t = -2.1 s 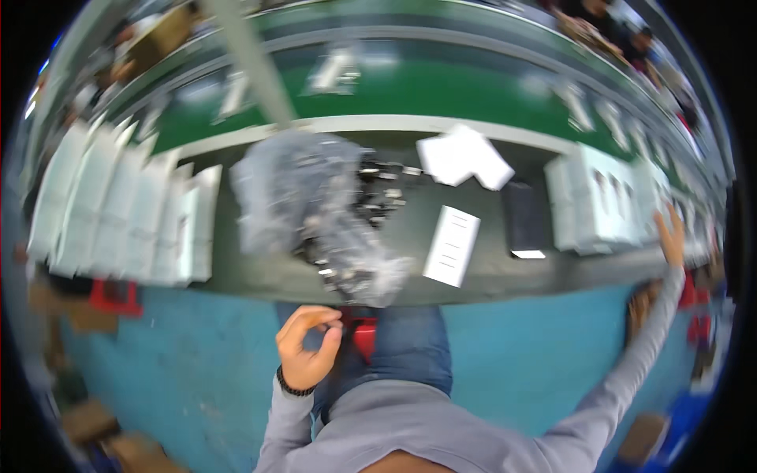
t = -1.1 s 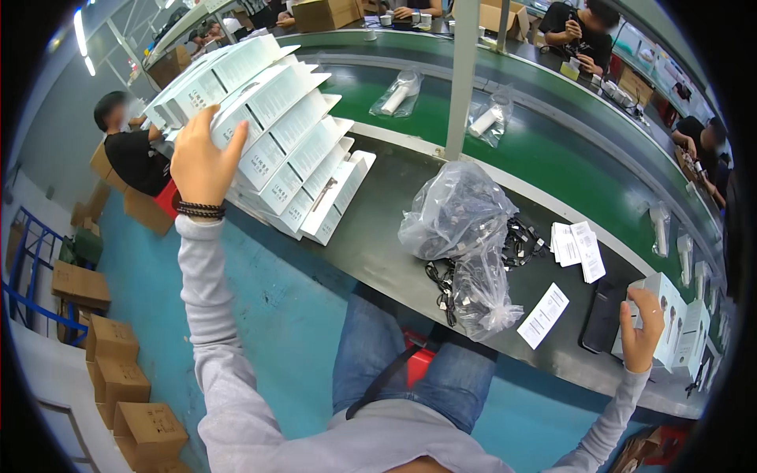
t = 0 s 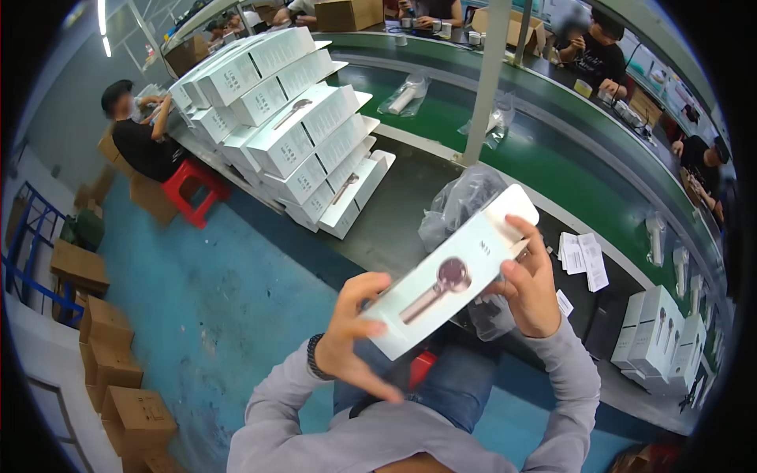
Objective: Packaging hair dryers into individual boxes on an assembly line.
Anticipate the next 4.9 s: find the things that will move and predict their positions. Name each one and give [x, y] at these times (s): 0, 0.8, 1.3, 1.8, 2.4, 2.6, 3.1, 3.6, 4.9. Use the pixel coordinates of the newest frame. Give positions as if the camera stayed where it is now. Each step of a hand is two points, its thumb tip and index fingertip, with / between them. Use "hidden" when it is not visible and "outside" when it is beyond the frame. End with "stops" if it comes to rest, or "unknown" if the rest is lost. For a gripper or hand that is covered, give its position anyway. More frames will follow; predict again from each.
white hair dryer box: [444, 281] [359, 313] [368, 314] [394, 368] [396, 441] [407, 430] [418, 422] [380, 394] [397, 392]
white hair dryer in clear bag: [494, 123] [480, 132] [505, 124] [571, 333] [453, 386] [443, 378] [446, 388] [506, 427] hidden
left hand: [403, 385]/[383, 320] [350, 329]/[356, 274] [360, 327]/[365, 274] [350, 390]/[394, 346] [366, 408]/[422, 411] [376, 415]/[427, 401] [390, 419]/[437, 395] [358, 405]/[383, 370] [391, 408]/[419, 375]
right hand: [501, 267]/[506, 218] [494, 92]/[508, 95] [532, 113]/[531, 110] [623, 308]/[634, 318] [490, 372]/[510, 374] [501, 382]/[502, 347] [480, 366]/[482, 377] [565, 400]/[557, 416] [440, 390]/[439, 383]

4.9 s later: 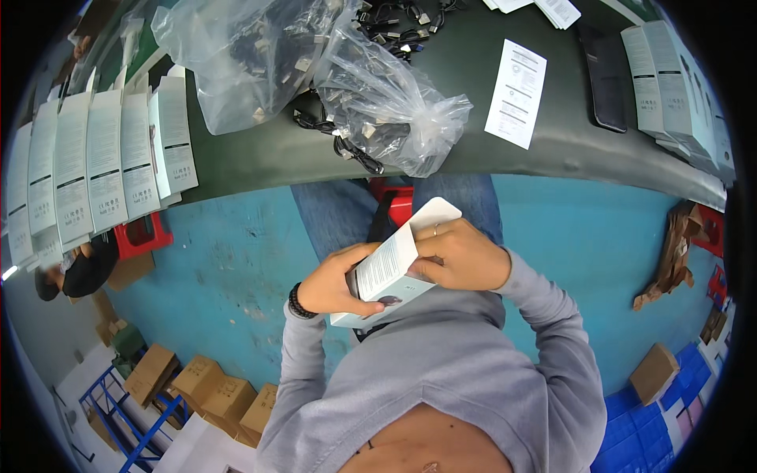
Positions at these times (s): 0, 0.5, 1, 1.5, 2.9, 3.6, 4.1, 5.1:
white hair dryer box: [381, 278] [393, 263] [394, 253] [393, 254] [400, 296] [414, 291] [419, 289] [425, 288]
left hand: [379, 310]/[388, 249] [395, 289]/[394, 222] [407, 281]/[400, 222] [407, 280]/[400, 238] [408, 276]/[393, 256] [417, 262]/[414, 251] [416, 263]/[419, 252] [440, 264]/[412, 249]
right hand: [413, 269]/[408, 259] [403, 250]/[401, 235] [407, 229]/[402, 217] [412, 229]/[406, 220] [424, 271]/[413, 247] [447, 253]/[434, 246] [437, 252]/[432, 239] [442, 252]/[421, 247]

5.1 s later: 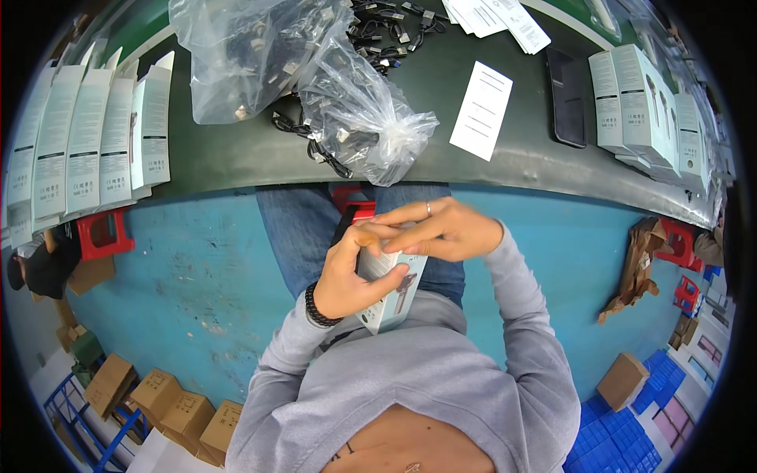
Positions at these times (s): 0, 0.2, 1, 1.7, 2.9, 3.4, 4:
white hair dryer box: [392, 284] [389, 277] [694, 177] [697, 125] hidden hidden hidden
white hair dryer box: [88, 140] [88, 140] [88, 140] [88, 140] [77, 132] [51, 152] [319, 206]
left hand: [404, 268]/[377, 252] [400, 265]/[376, 240] [520, 249]/[440, 160] [313, 222]/[298, 209] [64, 158]/[42, 155] unknown
right hand: [406, 256]/[386, 250] [400, 263]/[385, 248] [621, 222]/[653, 195] [678, 137]/[690, 135] [528, 57]/[516, 42] [617, 93]/outside [364, 196]/[365, 21]

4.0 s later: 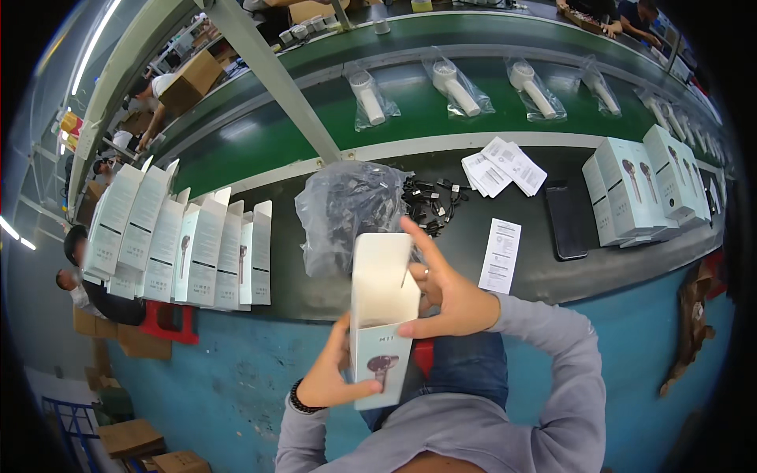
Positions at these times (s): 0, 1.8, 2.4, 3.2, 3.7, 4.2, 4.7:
white hair dryer box: [381, 337] [357, 390] [362, 412] [377, 401] [396, 394] [398, 397] [399, 389]
white hair dryer in clear bag: [368, 97] [519, 315] [488, 339] [395, 315] [408, 351] hidden hidden
left hand: [382, 385]/[350, 309] [349, 420]/[333, 379] [352, 419]/[343, 379] [366, 420]/[379, 372] [397, 417]/[389, 366] [399, 408]/[387, 361] [405, 407]/[391, 378]
right hand: [404, 330]/[401, 223] [562, 243]/[555, 241] [543, 271]/[538, 278] [410, 347]/[414, 352] [411, 361]/[405, 356] [409, 375]/[398, 365] [412, 387]/[407, 365]

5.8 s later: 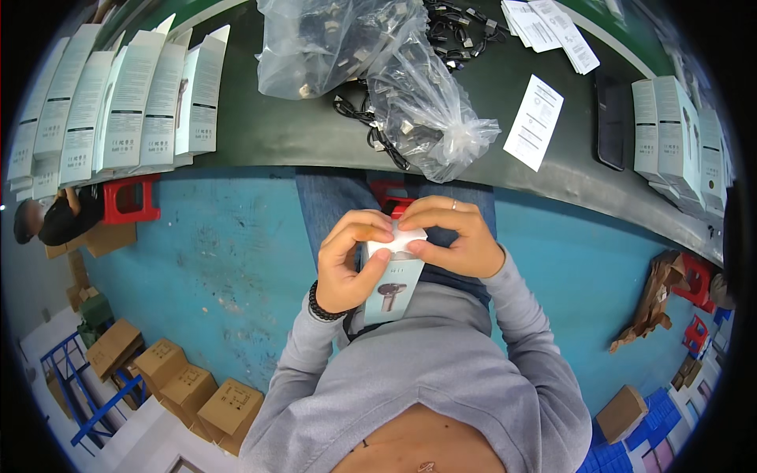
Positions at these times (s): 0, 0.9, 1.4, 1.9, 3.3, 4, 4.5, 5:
white hair dryer box: [392, 272] [387, 271] [696, 140] [701, 139] hidden hidden hidden hidden
white hair dryer box: [128, 104] [128, 104] [128, 104] [128, 104] [128, 104] [136, 95] [341, 278] [364, 321]
white hair dryer in clear bag: hidden hidden outside outside outside hidden [529, 224] [526, 252]
left hand: [386, 251]/[388, 239] [383, 267]/[364, 276] [531, 244]/[469, 115] [376, 193]/[358, 155] [213, 187]/[206, 180] [140, 141]/[101, 124] [333, 334]/[299, 268] [349, 342]/[337, 284]
right hand: [414, 252]/[405, 228] [388, 322]/[412, 238] [668, 204]/[710, 189] [696, 172]/[716, 162] outside unknown

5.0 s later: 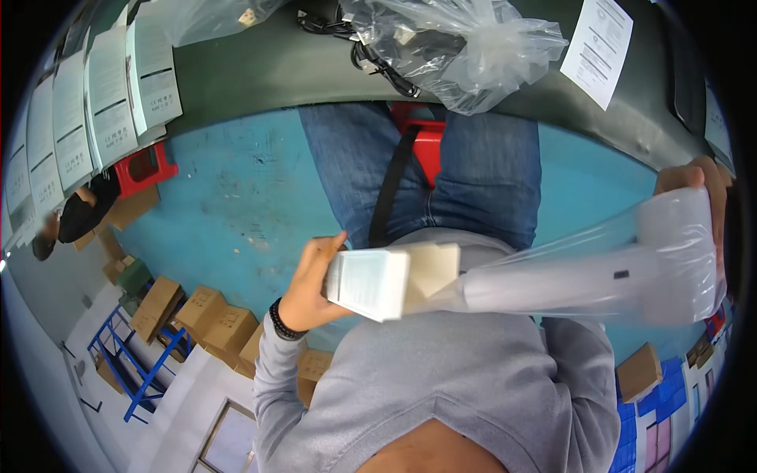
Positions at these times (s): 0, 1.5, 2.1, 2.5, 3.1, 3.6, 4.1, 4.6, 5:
white hair dryer box: [378, 281] [392, 213] [406, 208] [401, 214] [410, 209] [388, 225] stops
white hair dryer in clear bag: [597, 272] [395, 172] [412, 190] hidden hidden hidden hidden hidden hidden
left hand: [363, 303]/[345, 238] [399, 263]/[367, 196] [423, 254]/[364, 166] [415, 239]/[387, 172] [414, 247]/[401, 187] [398, 228]/[363, 208] [393, 228]/[372, 203] [382, 209]/[381, 193] [378, 195]/[384, 181]

